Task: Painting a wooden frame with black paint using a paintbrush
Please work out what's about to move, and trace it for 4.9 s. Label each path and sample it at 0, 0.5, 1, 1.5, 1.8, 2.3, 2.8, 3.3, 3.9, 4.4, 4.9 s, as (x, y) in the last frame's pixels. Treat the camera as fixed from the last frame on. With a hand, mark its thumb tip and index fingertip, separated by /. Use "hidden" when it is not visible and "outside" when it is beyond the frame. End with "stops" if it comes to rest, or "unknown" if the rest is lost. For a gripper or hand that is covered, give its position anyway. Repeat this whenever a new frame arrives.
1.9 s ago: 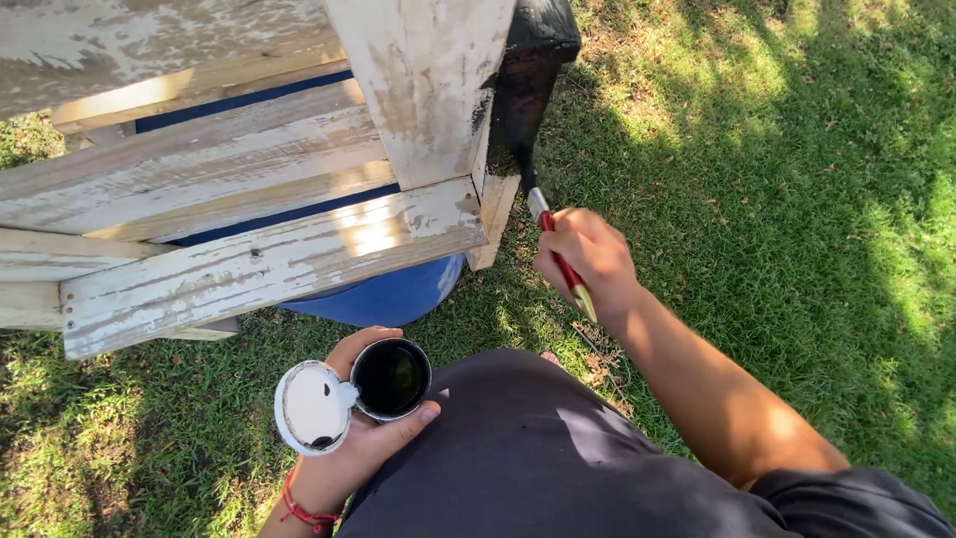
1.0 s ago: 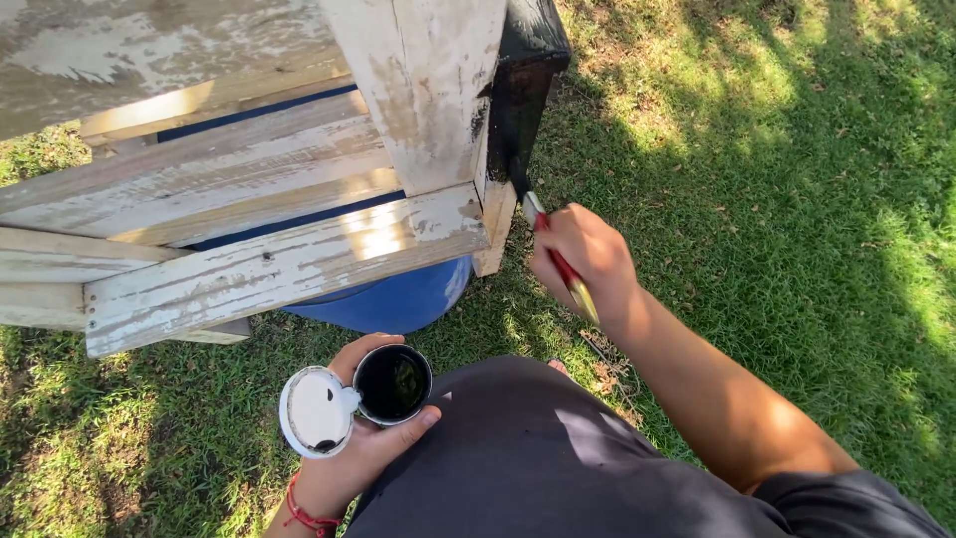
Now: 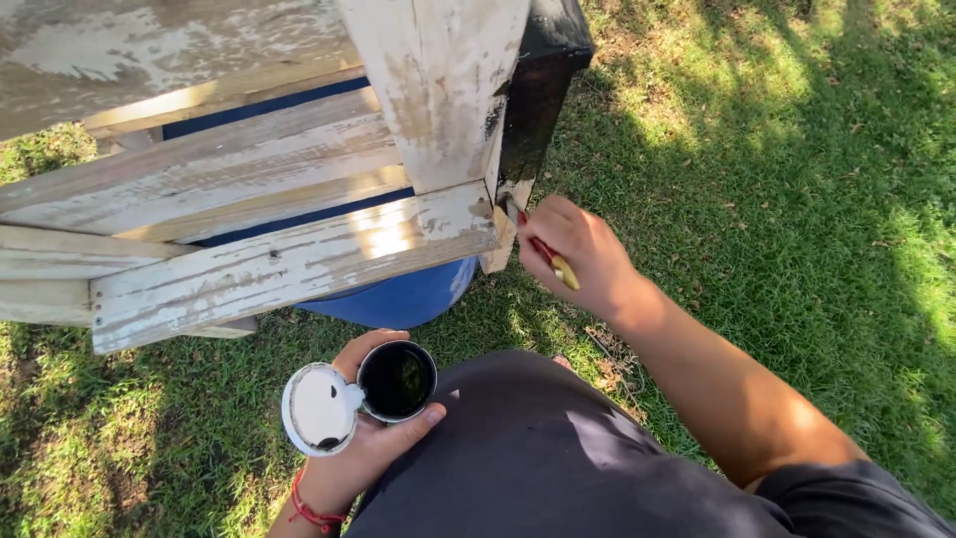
red-handled paintbrush: (527, 229) (537, 229) (539, 191) (622, 358) (542, 391) (518, 351) (539, 268) (614, 281) (547, 296) (531, 260) (547, 256)
black paint container with white flip lid: (388, 383) (388, 384) (392, 384) (428, 350) (439, 344) (442, 344) (441, 325) (417, 337) (425, 353) (424, 365) (411, 370)
left hand: (437, 404)/(395, 336) (438, 405)/(398, 340) (443, 405)/(405, 339) (475, 375)/(426, 295) (479, 360)/(437, 292) (457, 344)/(442, 294) (469, 336)/(443, 278) (460, 356)/(417, 294) (466, 370)/(424, 310) (469, 381)/(425, 323) (456, 387)/(412, 327)
right hand: (527, 233)/(533, 248) (527, 239)/(541, 250) (531, 202)/(542, 211) (631, 392)/(600, 352) (566, 441)/(538, 400) (506, 378)/(491, 361) (545, 262)/(528, 262) (644, 274)/(632, 269) (549, 310)/(550, 311) (531, 275)/(527, 280) (548, 272)/(535, 267)

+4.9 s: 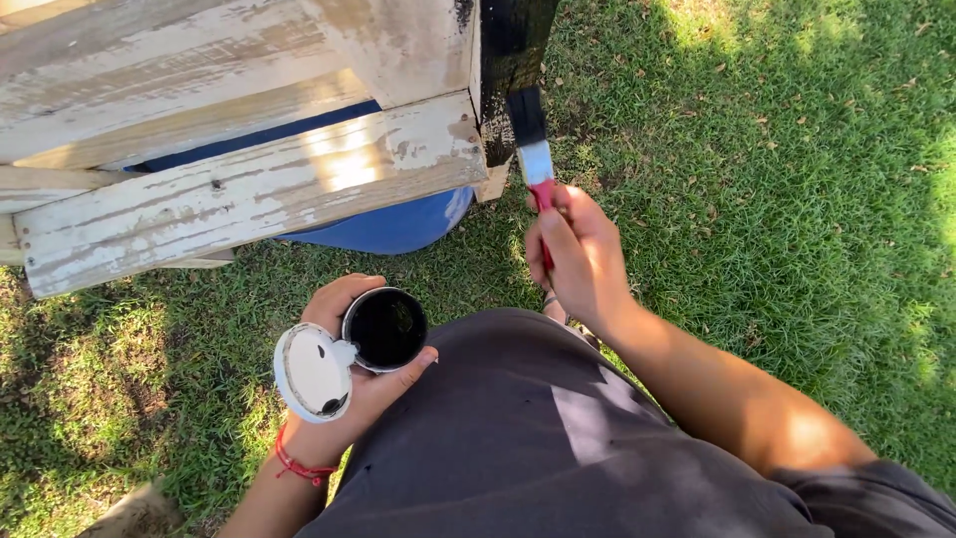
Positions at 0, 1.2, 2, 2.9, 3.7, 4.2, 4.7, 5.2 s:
red-handled paintbrush: (542, 197) (548, 221) (525, 187) (567, 181) (533, 184) (531, 180) (533, 197) (535, 208)
black paint container with white flip lid: (376, 333) (372, 339) (369, 340) (362, 348) (364, 353) (361, 348) stops
left hand: (429, 351)/(376, 285) (427, 353)/(371, 292) (425, 357)/(367, 293) (422, 365)/(364, 299) (421, 368)/(365, 302) (417, 364)/(360, 297) stops
right hand: (542, 217)/(528, 210) (549, 224)/(530, 231) (525, 198)/(512, 205) (558, 207)/(560, 208) (532, 210)/(534, 213) (533, 202)/(532, 213) (535, 200)/(522, 203) (538, 211)/(521, 211)

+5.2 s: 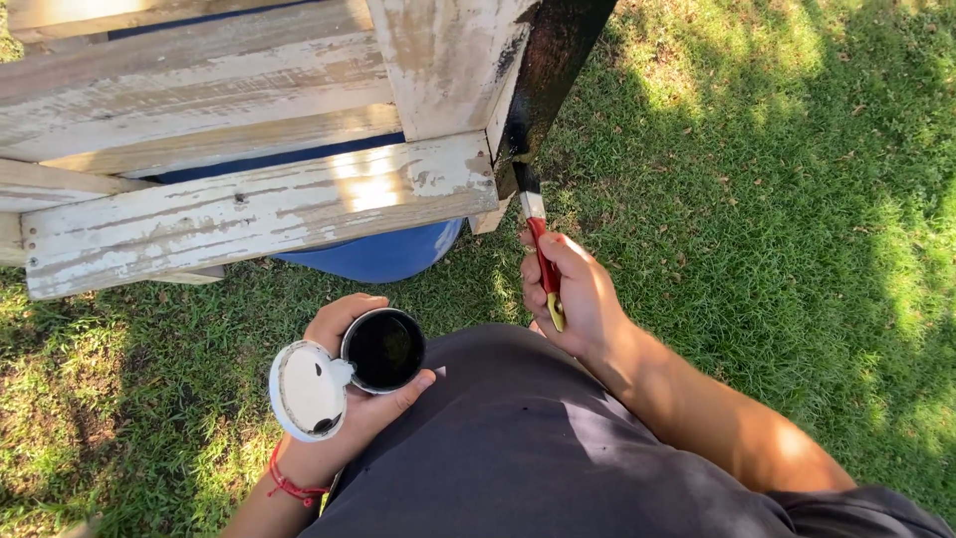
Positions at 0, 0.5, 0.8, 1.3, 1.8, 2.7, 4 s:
red-handled paintbrush: (539, 236) (532, 224) (532, 235) (535, 225) (538, 243) (580, 215) (516, 245)
black paint container with white flip lid: (375, 354) (376, 359) (371, 360) (375, 362) (374, 363) (370, 358) (363, 369)
right hand: (542, 239)/(526, 238) (537, 227)/(522, 229) (536, 240)/(520, 238) (538, 232)/(523, 230) (539, 242)/(525, 242) (578, 229)/(568, 227) (520, 257)/(519, 280)

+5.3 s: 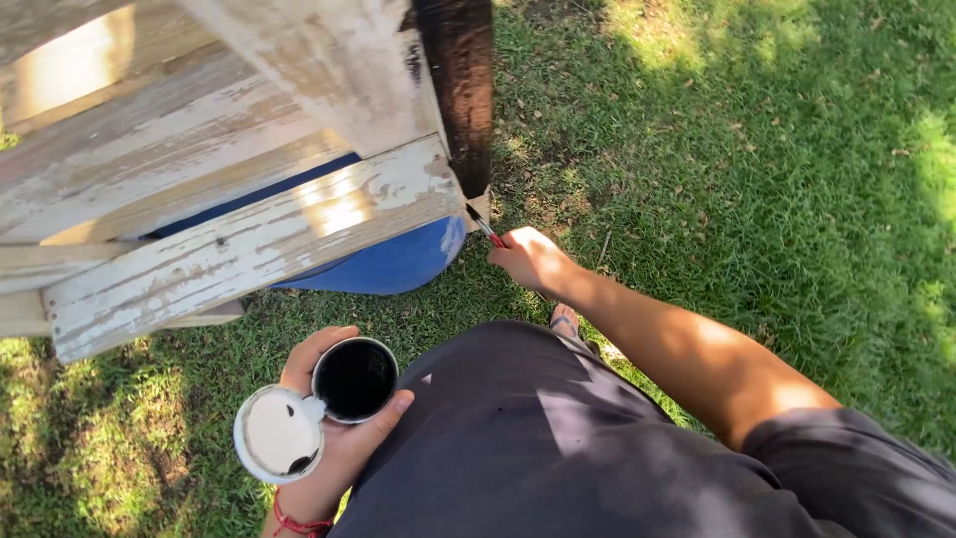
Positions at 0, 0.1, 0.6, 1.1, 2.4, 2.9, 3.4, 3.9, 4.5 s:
red-handled paintbrush: (493, 236) (492, 222) (496, 227) (508, 222) (518, 221) (512, 215) (516, 208) (512, 204) (521, 197)
black paint container with white flip lid: (347, 384) (349, 384) (366, 380) (355, 390) (340, 374) (338, 380) stops
left hand: (407, 392)/(350, 335) (408, 393)/(352, 335) (424, 388)/(370, 331) (415, 396)/(359, 341) (395, 385)/(339, 327) (396, 390)/(338, 333) stops
right hand: (494, 254)/(515, 262) (488, 236)/(513, 250) (503, 242)/(514, 259) (504, 237)/(534, 249) (511, 230)/(512, 254) (500, 226)/(492, 244) (507, 223)/(518, 249) (494, 213)/(502, 239) (510, 191)/(498, 216)

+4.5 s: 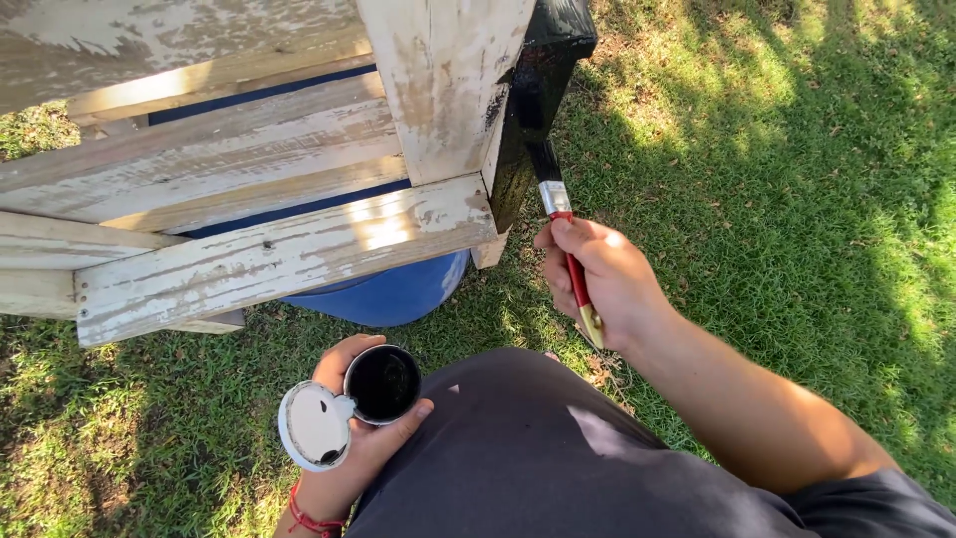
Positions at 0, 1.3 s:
red-handled paintbrush: (565, 232) (577, 258)
right hand: (555, 225)/(542, 246) (570, 257)/(558, 275)

